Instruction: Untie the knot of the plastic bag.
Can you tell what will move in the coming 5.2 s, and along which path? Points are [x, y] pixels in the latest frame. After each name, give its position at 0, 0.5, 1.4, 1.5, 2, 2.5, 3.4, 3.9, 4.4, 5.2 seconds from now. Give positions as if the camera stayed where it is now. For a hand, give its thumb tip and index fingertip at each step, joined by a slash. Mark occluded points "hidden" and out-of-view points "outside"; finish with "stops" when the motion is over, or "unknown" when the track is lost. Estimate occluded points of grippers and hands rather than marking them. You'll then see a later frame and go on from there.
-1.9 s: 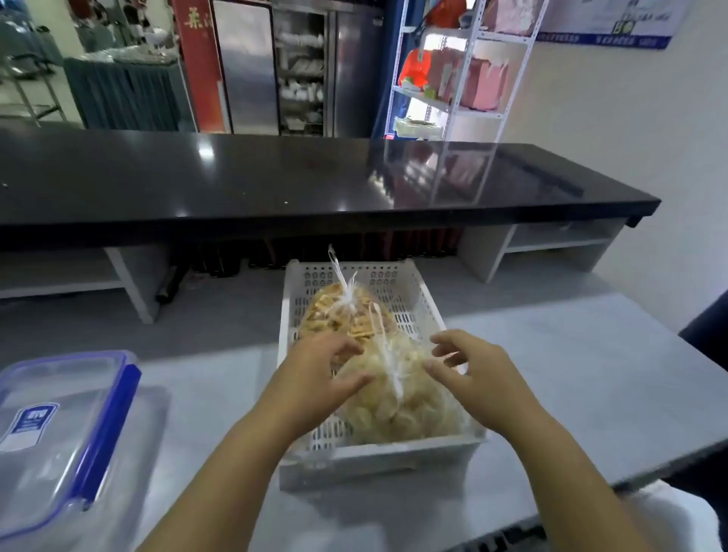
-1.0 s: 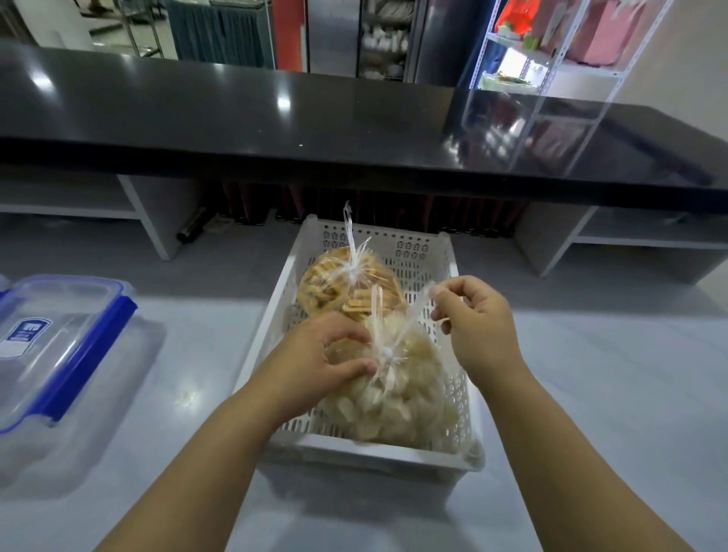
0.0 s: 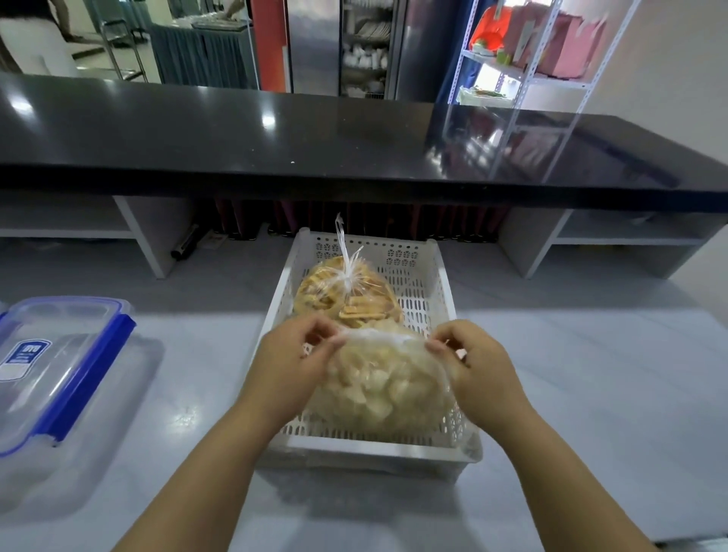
clear plastic bag of golden snack sticks: [346, 294] [346, 294] [346, 294] [346, 294] [346, 294] [346, 294] [353, 305] stops
left hand: [345, 335]/[342, 343] [383, 345]/[368, 348] [341, 307]/[326, 315] [377, 314]/[346, 320] [336, 290]/[328, 307] [335, 334]/[315, 322] [330, 273]/[332, 260] [343, 281]/[344, 275] [339, 280]/[340, 281] [345, 279]/[339, 275]
right hand: [429, 341]/[430, 351] [417, 340]/[423, 351] [468, 300]/[462, 323] [455, 289]/[452, 322] [451, 342]/[458, 338] [454, 340]/[444, 332] [374, 260]/[367, 239] [361, 265]/[349, 259] [374, 276]/[372, 272] [375, 266]/[384, 263]

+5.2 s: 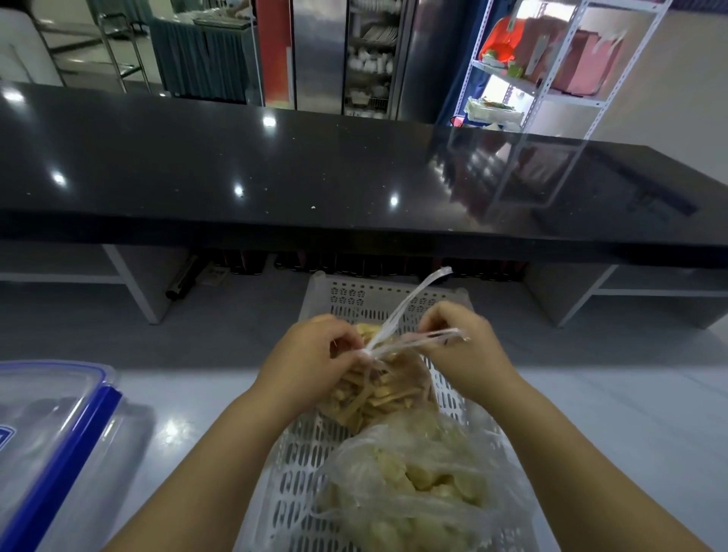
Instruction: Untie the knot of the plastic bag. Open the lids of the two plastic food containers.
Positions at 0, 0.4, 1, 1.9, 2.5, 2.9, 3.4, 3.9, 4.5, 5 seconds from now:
clear plastic bag of golden snack sticks: [378, 381] [374, 373] [372, 371] [373, 373] [371, 375] [367, 379] [371, 370] [372, 368] stops
left hand: [373, 354]/[366, 349] [338, 330]/[347, 317] [332, 312]/[325, 324] [342, 303]/[333, 313] [322, 301]/[319, 319] [331, 310]/[330, 323] [311, 312]/[324, 320] [308, 334]/[316, 325] [242, 366]/[227, 359] outside
right hand: [407, 335]/[419, 333] [424, 327]/[421, 333] [427, 315]/[428, 331] [442, 297]/[427, 330] [419, 309]/[430, 363] [404, 346]/[428, 364] [425, 326]/[412, 325] [431, 330]/[425, 335] [386, 321]/[393, 293] [136, 488]/[157, 428]

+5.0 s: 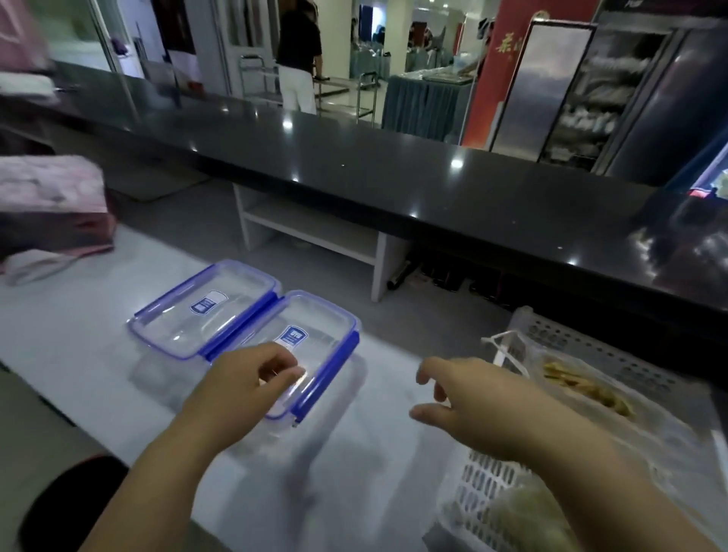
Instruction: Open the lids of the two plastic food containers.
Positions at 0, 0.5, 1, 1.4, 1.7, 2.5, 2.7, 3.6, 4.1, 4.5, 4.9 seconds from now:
clear food container with blue latches: [290, 378] [289, 372] [309, 393] [306, 396] [292, 398] stops
clear container lid with blue rim: [292, 345] [293, 350] [319, 373] [319, 379] [318, 387] [312, 325] [345, 285] [355, 323] [337, 314] stops
left hand: [301, 370]/[299, 374] [268, 329]/[273, 304] [285, 326]/[288, 319] [274, 327]/[287, 333] [271, 344]/[282, 326] [277, 284]/[284, 277] [301, 292]/[310, 286] [288, 320]/[281, 326] [222, 285]/[221, 288] [182, 267]/[183, 262] [185, 266]/[185, 276]
right hand: [404, 402]/[411, 371] [311, 348]/[340, 335] [357, 371]/[371, 363] [374, 384]/[363, 380] [374, 405]/[372, 401] [354, 350]/[355, 326] [383, 304]/[366, 286] [363, 339]/[361, 337] [309, 298]/[318, 294] [229, 284]/[258, 287] [240, 293]/[252, 297]

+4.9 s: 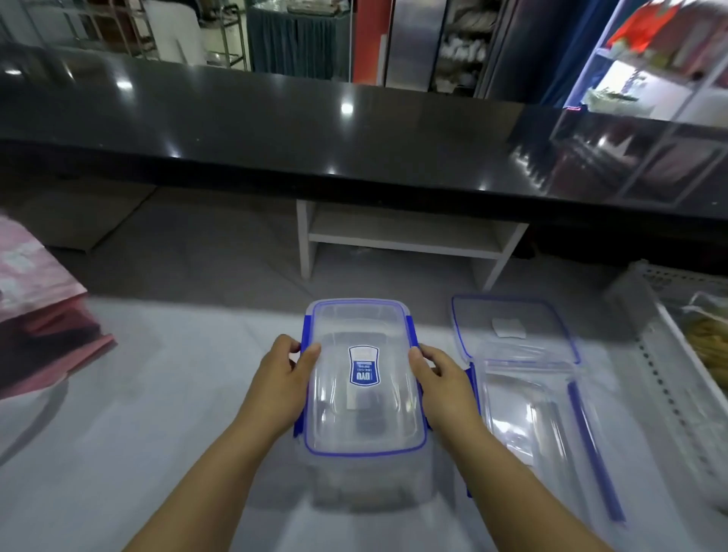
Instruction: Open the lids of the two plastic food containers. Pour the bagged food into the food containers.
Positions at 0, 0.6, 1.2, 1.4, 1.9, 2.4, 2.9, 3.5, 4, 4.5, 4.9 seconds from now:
clear food container with blue latches: [364, 395] [349, 393] [337, 385] [337, 385] [340, 372] [306, 423] [296, 423] [310, 420] stops
clear container lid with blue rim: [363, 373] [349, 369] [342, 366] [343, 351] [436, 301] [351, 303] [331, 308] stops
left hand: [315, 339]/[309, 349] [275, 342]/[289, 360] [293, 336]/[311, 348] [294, 320]/[303, 311] [307, 324]/[309, 309] [275, 342]/[274, 345] [255, 352]/[253, 350] [369, 330]/[363, 320] [626, 357]/[610, 352] outside outside
right hand: [413, 348]/[409, 344] [421, 358]/[409, 382] [377, 358]/[374, 362] [380, 350]/[378, 333] [474, 287]/[476, 266] [373, 308]/[370, 295] [354, 320]/[347, 312] [472, 367]/[478, 336] outside outside outside

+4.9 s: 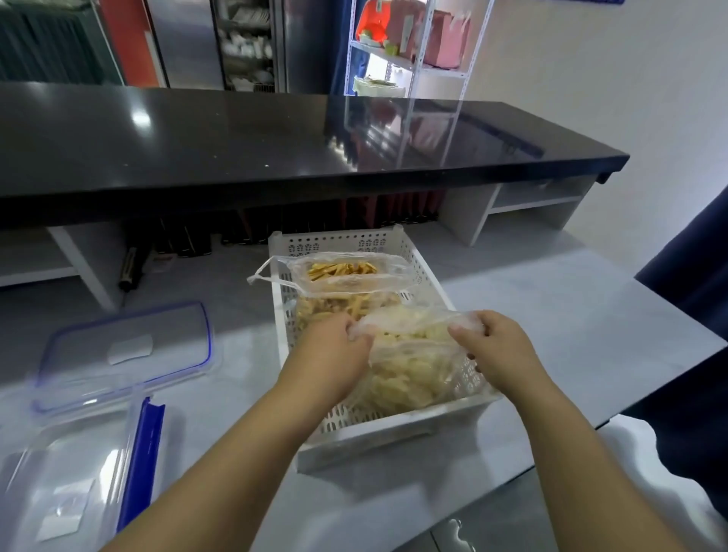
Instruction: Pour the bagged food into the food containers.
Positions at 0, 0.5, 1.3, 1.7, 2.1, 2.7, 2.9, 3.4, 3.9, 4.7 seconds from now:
clear plastic bag of pale round snacks: [407, 361] [399, 321] outside outside [49, 539] [47, 517] [34, 524] [49, 520] [53, 478] [27, 466]
left hand: [372, 324]/[361, 344] [313, 276]/[339, 300] outside outside outside outside outside outside outside outside
right hand: [453, 323]/[454, 330] [474, 263]/[459, 283] [49, 406]/[13, 450] [80, 410]/[46, 448] [63, 421]/[72, 453] [55, 438]/[78, 407] [21, 503]/[46, 446] outside/[39, 492] [53, 505]/[42, 483] [22, 435]/[39, 395]

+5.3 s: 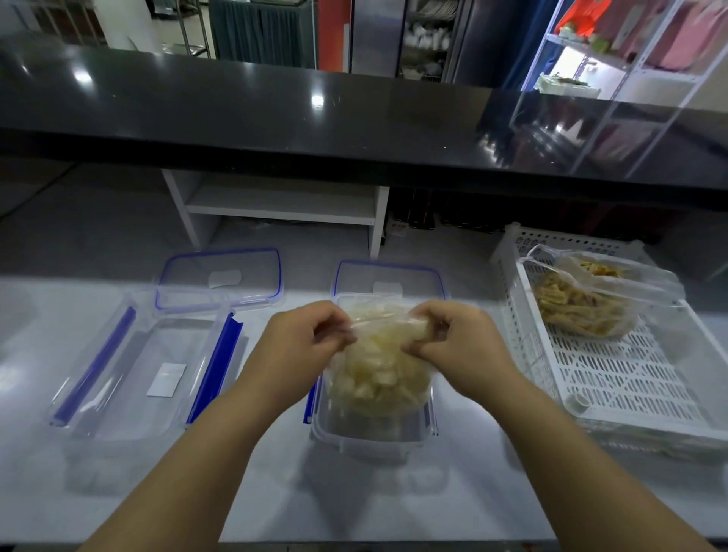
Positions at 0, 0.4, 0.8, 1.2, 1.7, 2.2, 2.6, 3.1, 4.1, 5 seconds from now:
clear plastic bag of pale round snacks: [379, 359] [376, 370] [376, 382] [381, 368] [374, 367] [372, 373] [369, 364] [372, 371] [367, 375] [363, 357]
left hand: [354, 334]/[355, 338] [364, 375]/[363, 341] [345, 386]/[358, 379] [357, 326]/[358, 317] [372, 366]/[344, 304] [335, 341]/[338, 336] [322, 328]/[330, 311] [328, 338]/[360, 333] [334, 340]/[334, 338] [325, 304]/[329, 304]
right hand: [400, 344]/[404, 317] [393, 381]/[389, 337] [396, 388]/[384, 349] [396, 334]/[397, 316] [405, 378]/[403, 327] [403, 351]/[411, 319] [422, 313]/[414, 306] [400, 343]/[397, 329] [399, 327]/[403, 331] [399, 314]/[394, 321]

